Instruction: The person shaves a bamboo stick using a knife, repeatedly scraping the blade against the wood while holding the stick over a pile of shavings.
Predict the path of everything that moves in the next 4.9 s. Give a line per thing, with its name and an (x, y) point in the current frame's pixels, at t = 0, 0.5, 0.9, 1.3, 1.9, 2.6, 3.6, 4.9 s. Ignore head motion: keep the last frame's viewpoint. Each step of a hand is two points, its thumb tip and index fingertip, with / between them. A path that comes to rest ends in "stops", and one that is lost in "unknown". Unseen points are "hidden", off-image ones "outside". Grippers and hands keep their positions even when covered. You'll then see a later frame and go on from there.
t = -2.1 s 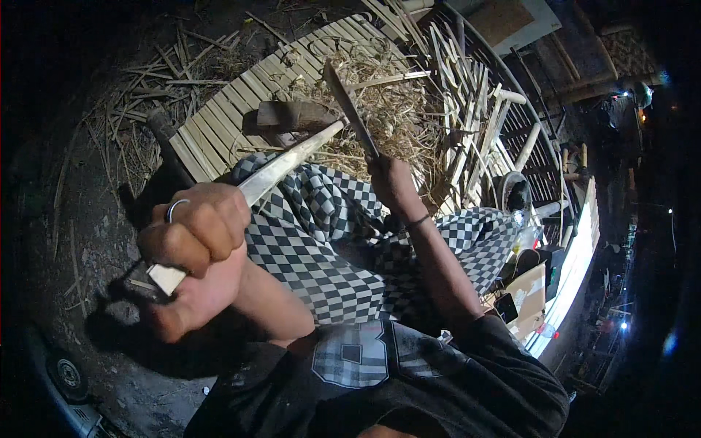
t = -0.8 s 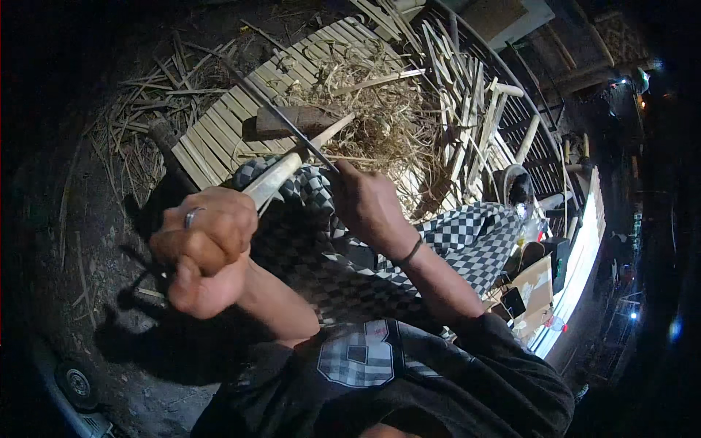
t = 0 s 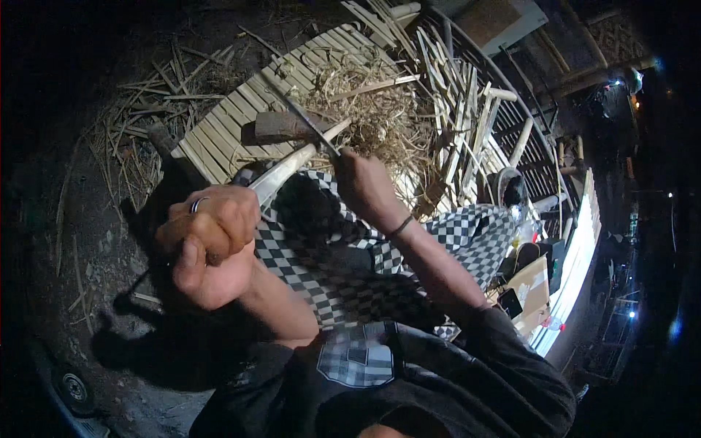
flat bamboo stick: (283, 171) (281, 174) (280, 170) (285, 169) (305, 183) (275, 185) (277, 188) (299, 193)
long knife with dark curved handle: (310, 124) (324, 134) (344, 131) (330, 119) (287, 138) (278, 150) (329, 117) (315, 128)
left hand: (191, 248)/(220, 257) (181, 256)/(215, 261) (174, 247)/(206, 256) (201, 277)/(224, 266) (223, 345)/(253, 275) (169, 309)/(216, 258) (194, 339)/(228, 270) (229, 336)/(252, 277)
right hand: (342, 172)/(343, 164) (340, 157)/(344, 158) (353, 151)/(356, 150) (352, 164)/(352, 156) (336, 188)/(341, 185) (322, 186)/(324, 175) (350, 158)/(351, 158) (348, 172)/(348, 162)

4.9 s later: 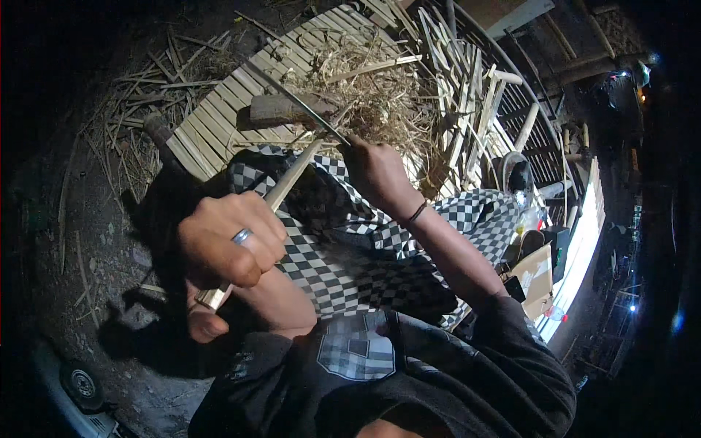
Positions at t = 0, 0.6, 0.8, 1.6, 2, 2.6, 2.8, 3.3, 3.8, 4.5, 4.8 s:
flat bamboo stick: (287, 181) (283, 173) (279, 175) (276, 173) (283, 176) (285, 162) (303, 139) (422, 98) (487, 110) (464, 149) (452, 88)
long knife with dark curved handle: (310, 113) (343, 112) (336, 106) (316, 125) (332, 108) (356, 100) (368, 106) (500, 184) stops
left hand: (217, 332)/(241, 269) (202, 310)/(230, 261) (213, 321)/(237, 268) (214, 311)/(220, 267) (208, 317)/(228, 271) (107, 306)/(148, 267) (72, 345)/(102, 316) (206, 122)/(209, 108) (458, 127)/(455, 101) (478, 131)/(471, 132) (469, 66)/(462, 59)
right hand: (345, 157)/(344, 147) (359, 131)/(361, 128) (362, 134)/(365, 135) (349, 146)/(351, 142) (359, 131)/(363, 131) (370, 137)/(374, 133) (371, 133)/(378, 129) (520, 104)/(501, 93) (521, 104)/(504, 98) (508, 105)/(492, 94) (452, 97)/(439, 88)

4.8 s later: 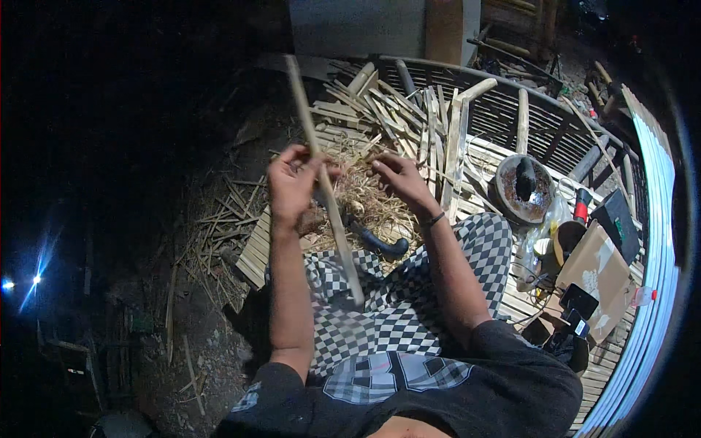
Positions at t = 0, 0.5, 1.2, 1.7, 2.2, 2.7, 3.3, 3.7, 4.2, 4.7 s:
flat bamboo stick: (322, 175) (248, 179) (240, 205) (256, 195) (271, 186) (256, 194) (258, 195) (260, 200) (259, 200) (270, 192)
long knife with dark curved handle: (353, 224) (344, 218) (342, 217) (364, 181) (373, 177) (367, 177) (353, 174) (355, 177) (335, 172) (275, 186)
left hand: (320, 154)/(319, 151) (225, 164)/(223, 160) (231, 194)/(222, 194) (245, 182)/(235, 180) (226, 167)/(227, 158) (218, 167)/(226, 168) (213, 193)/(230, 182) (195, 197)/(203, 178) (175, 202)/(204, 195) (199, 185)/(222, 182)
right hand: (373, 164)/(369, 161) (367, 234)/(371, 220) (362, 221)/(378, 220) (378, 188)/(381, 199) (376, 185)/(380, 193) (372, 189)/(378, 194) (362, 192)/(373, 201) (359, 194)/(373, 201) (352, 198)/(359, 194) (311, 226)/(311, 216)

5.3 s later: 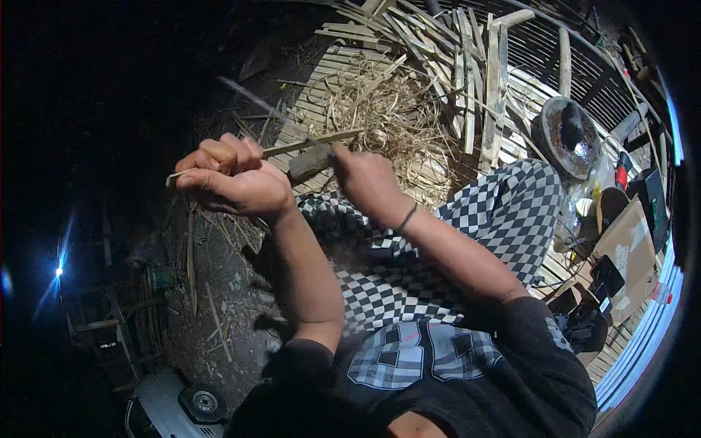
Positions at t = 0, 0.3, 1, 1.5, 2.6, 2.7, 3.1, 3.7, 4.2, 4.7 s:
flat bamboo stick: (279, 150) (277, 150) (274, 150) (268, 154) (259, 149) (257, 150) (262, 146) (280, 149) (279, 156) (302, 145)
long knife with dark curved handle: (294, 127) (275, 137) (328, 124) (313, 129) (366, 134) (366, 136) (337, 123) (284, 131) (263, 143) (279, 136)
left hand: (176, 180)/(212, 163) (177, 177)/(213, 160) (169, 173)/(205, 161) (164, 188)/(197, 173) (153, 173)/(197, 163) (147, 176)/(195, 168) (148, 171)/(201, 162) (161, 189)/(216, 169) (162, 210)/(218, 184) (207, 168)/(253, 158)
right hand: (339, 165)/(338, 153) (332, 171)/(331, 159) (357, 155)/(355, 149) (354, 159)/(352, 147) (382, 156)/(385, 158) (378, 155)/(384, 157) (357, 152)/(362, 154) (331, 173)/(330, 158) (326, 182)/(324, 168) (334, 168)/(333, 157)

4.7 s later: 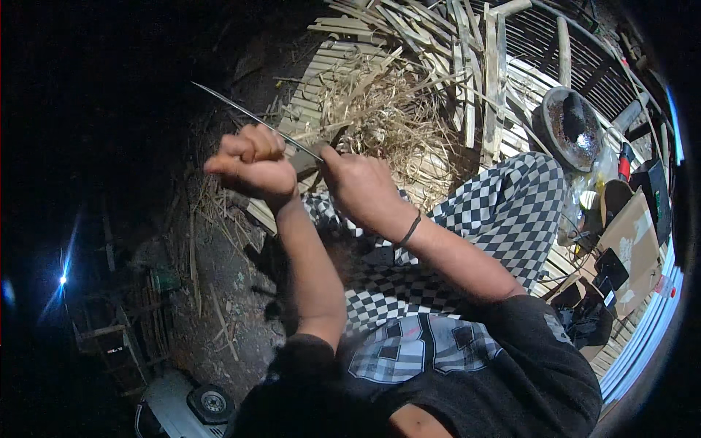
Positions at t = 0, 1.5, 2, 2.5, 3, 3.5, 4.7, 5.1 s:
flat bamboo stick: (300, 141) (264, 163) (266, 161) (259, 154) (252, 148) (256, 140) (268, 153) (269, 157)
long knife with dark curved handle: (277, 131) (258, 148) (319, 125) (334, 127) (278, 135) (316, 127) (268, 132) (285, 131)
left hand: (200, 170)/(249, 157) (139, 214)/(192, 191) (139, 210)/(193, 188) unknown
right hand: (335, 163)/(334, 152) (328, 180)/(324, 166) (353, 155)/(353, 149) (368, 157)/(366, 149) (335, 171)/(332, 158) (353, 162)/(351, 150) (322, 171)/(327, 166) (329, 171)/(333, 164)

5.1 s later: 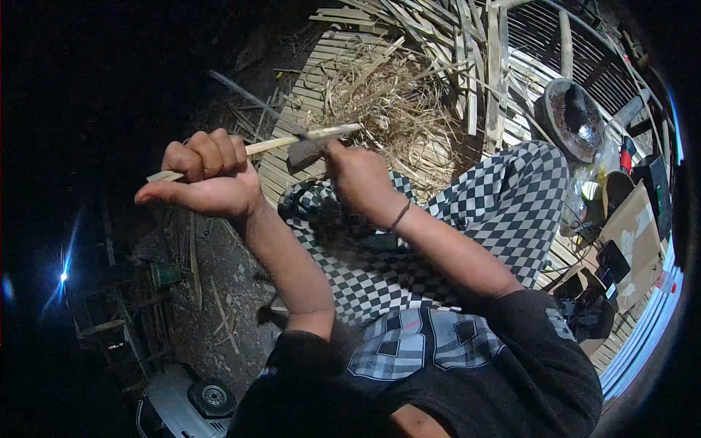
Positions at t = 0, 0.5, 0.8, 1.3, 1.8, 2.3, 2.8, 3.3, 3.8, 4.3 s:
flat bamboo stick: (269, 145) (275, 143) (274, 142) (268, 140) (266, 142) (264, 141) (258, 141) (252, 126) stops
long knife with dark curved handle: (285, 122) (306, 115) (283, 121) (311, 116) (316, 118) (340, 122) (352, 128) (354, 130) (347, 133) (363, 137)
left hand: (135, 205)/(195, 176) (144, 205)/(205, 174) (139, 201)/(202, 171) (135, 197)/(192, 171) (133, 193)/(188, 170) (130, 189)/(184, 168) (124, 191)/(176, 170) (120, 154)/(168, 145) (119, 148)/(166, 139) (122, 155)/(169, 147)
right hand: (329, 160)/(333, 153) (338, 151)/(343, 145) (336, 156)/(338, 146) (346, 157)/(344, 147) (355, 149)/(354, 142) (365, 147)/(363, 141) (369, 148)/(373, 140) (356, 147)/(369, 141) (356, 148)/(362, 143) (366, 149)/(372, 143)

